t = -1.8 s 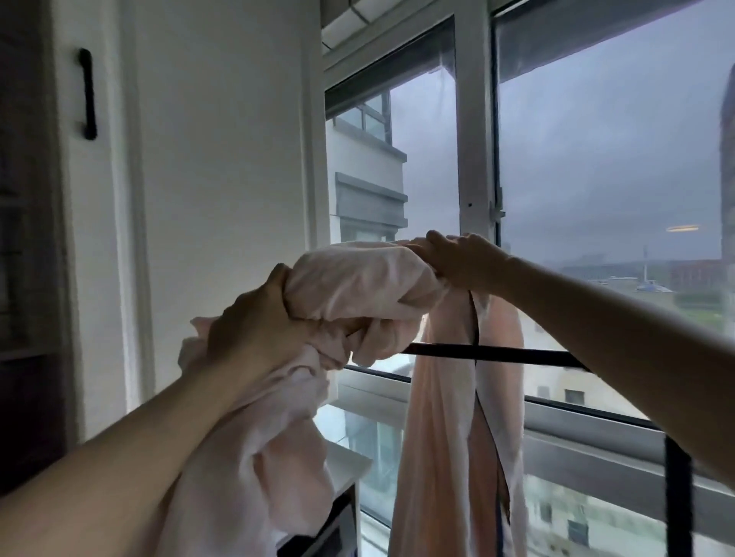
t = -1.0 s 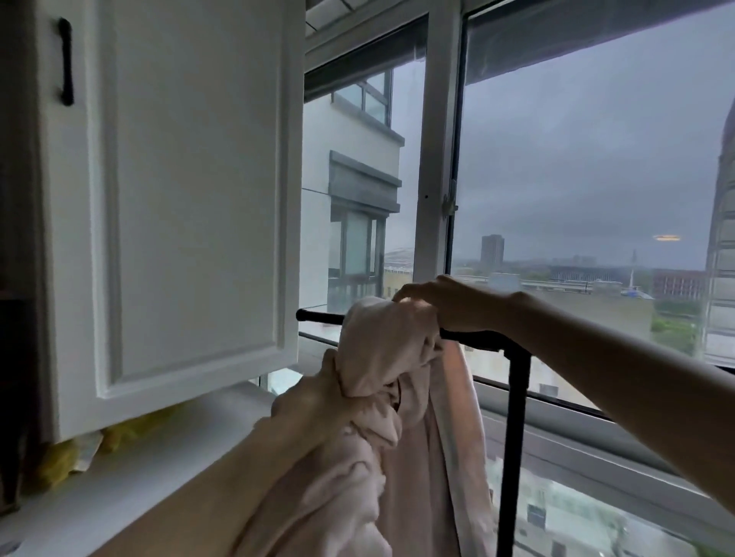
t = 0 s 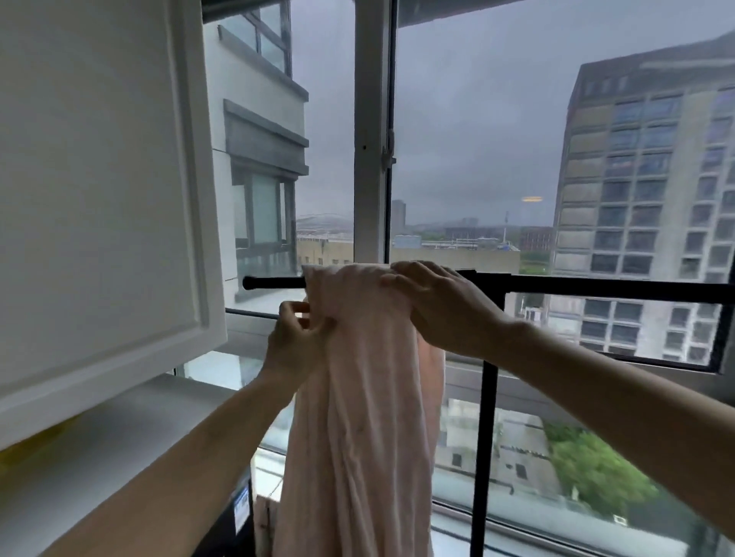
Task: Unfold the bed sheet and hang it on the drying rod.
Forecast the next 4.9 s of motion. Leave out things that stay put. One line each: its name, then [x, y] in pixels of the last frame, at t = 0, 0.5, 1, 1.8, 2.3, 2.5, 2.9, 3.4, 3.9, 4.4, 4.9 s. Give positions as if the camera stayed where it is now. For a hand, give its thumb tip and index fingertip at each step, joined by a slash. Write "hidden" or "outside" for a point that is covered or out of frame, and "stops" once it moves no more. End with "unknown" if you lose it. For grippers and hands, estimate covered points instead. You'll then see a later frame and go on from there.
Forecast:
pink bed sheet with navy trim: [365, 408] [344, 414] [331, 430] [347, 432] [323, 461] [305, 452] [321, 462] [351, 469] [365, 471] [353, 457] [375, 434]
left hand: [341, 311]/[315, 306] [332, 328]/[339, 338] [315, 330]/[326, 329] [336, 301]/[326, 292] [328, 374]/[336, 358] [308, 380]/[319, 375] [319, 345]/[307, 328] [360, 330]/[358, 331] [386, 362]/[389, 360] [386, 345]/[391, 339] [403, 320]/[396, 320]
right hand: [412, 301]/[383, 276] [374, 343]/[421, 305] [378, 335]/[397, 306] [395, 300]/[419, 281] [323, 362]/[387, 328] [307, 359]/[382, 325] [358, 357]/[397, 321] [402, 313]/[408, 280] [380, 316]/[418, 295] [377, 360]/[419, 320] [414, 297]/[453, 270]

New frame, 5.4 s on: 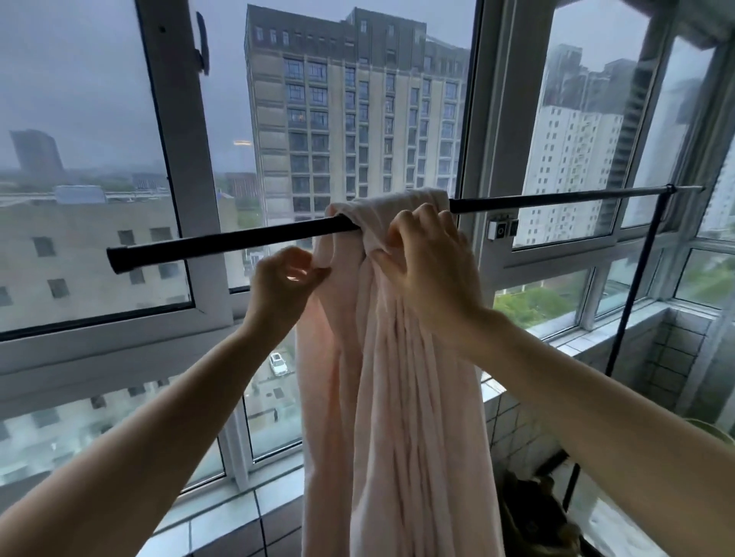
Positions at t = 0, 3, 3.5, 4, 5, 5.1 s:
pink bed sheet with navy trim: [393, 379] [322, 310] [318, 331] [330, 325] [341, 307] [335, 302]
left hand: [331, 270]/[319, 262] [262, 189]/[288, 199] unknown
right hand: [376, 248]/[394, 238] [357, 165]/[346, 171] [353, 195]/[357, 209] [321, 228]/[332, 220] [406, 166]/[405, 161] [388, 166]/[380, 161]

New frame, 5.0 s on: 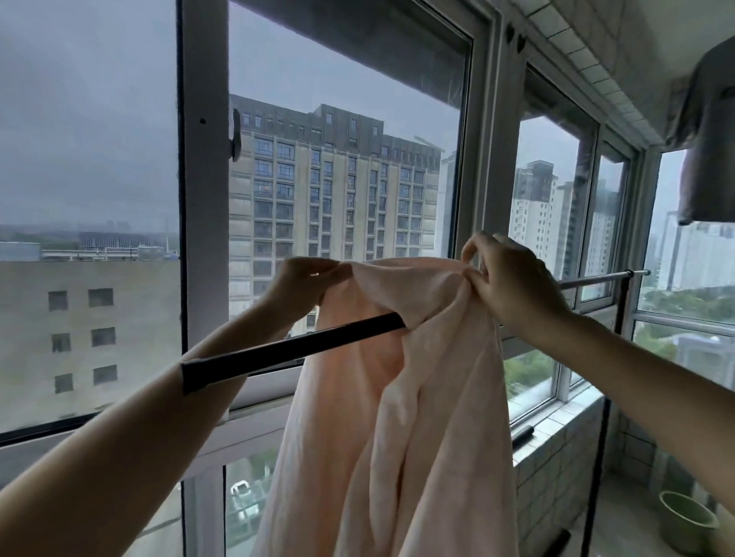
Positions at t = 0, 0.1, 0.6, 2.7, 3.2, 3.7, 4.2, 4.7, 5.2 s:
pink bed sheet with navy trim: [402, 413] [401, 409] [407, 409] [434, 421] [478, 415] [477, 434] [507, 416] [461, 417] [478, 409]
right hand: [466, 267]/[465, 262] [460, 269]/[453, 265] [444, 291]/[443, 307] [499, 278]/[505, 299] [523, 262]/[550, 279] [525, 280]/[522, 298] [518, 243]/[500, 258] [497, 314]/[492, 294] [503, 275]/[519, 286]

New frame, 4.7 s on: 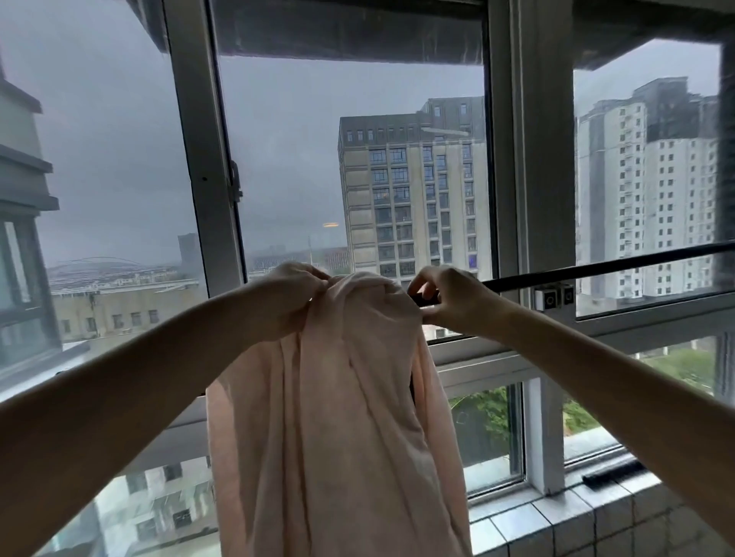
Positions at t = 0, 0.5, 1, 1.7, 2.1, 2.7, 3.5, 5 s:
pink bed sheet with navy trim: [339, 419] [338, 413] [324, 404] [304, 397] [290, 399] [239, 406] [234, 448] [381, 420]
left hand: [332, 288]/[345, 291] [362, 282]/[353, 290] [331, 269]/[331, 292] [350, 252]/[350, 255] [247, 242]/[267, 246] [115, 291]/[138, 300] [151, 339]/[164, 336] [266, 350]/[283, 326]
right hand: [407, 317]/[411, 296] [390, 278]/[394, 289] [359, 296]/[365, 275] [337, 215]/[341, 223] [312, 278]/[311, 281] [184, 257]/[185, 265] [178, 351]/[192, 317] [400, 285]/[391, 284]

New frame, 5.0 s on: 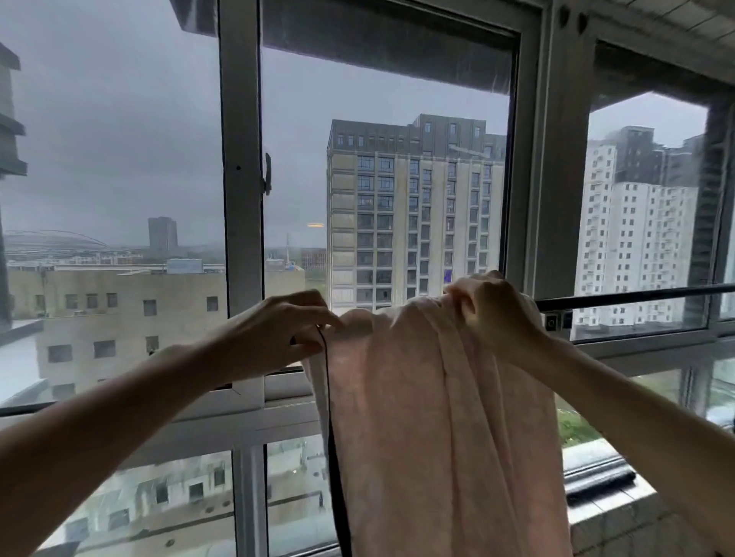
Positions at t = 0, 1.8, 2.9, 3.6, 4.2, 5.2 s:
pink bed sheet with navy trim: [439, 431] [220, 522] [318, 493] [350, 485] [371, 497] [343, 497]
left hand: [324, 352]/[345, 329] [166, 326]/[161, 319] [230, 483]/[237, 471] outside outside outside
right hand: [456, 298]/[444, 296] [191, 360]/[183, 366] [227, 533]/[237, 545] outside outside outside

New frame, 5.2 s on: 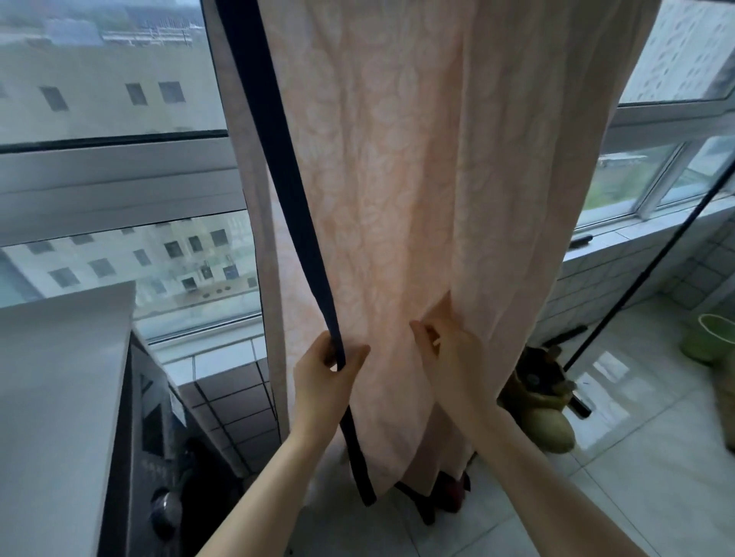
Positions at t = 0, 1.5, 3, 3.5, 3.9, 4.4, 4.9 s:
pink bed sheet with navy trim: [419, 212] [421, 236] [503, 164] [507, 173] [485, 179] [488, 180] [479, 196]
left hand: [366, 348]/[356, 349] [362, 356]/[355, 375] [373, 122]/[391, 114] [346, 126]/[329, 71] [369, 108]/[349, 82] [359, 171]/[335, 179] [451, 75]/[391, 48]
right hand: [414, 321]/[417, 337] [525, 250]/[521, 248] outside outside [638, 0]/[631, 38] outside outside/[590, 10]

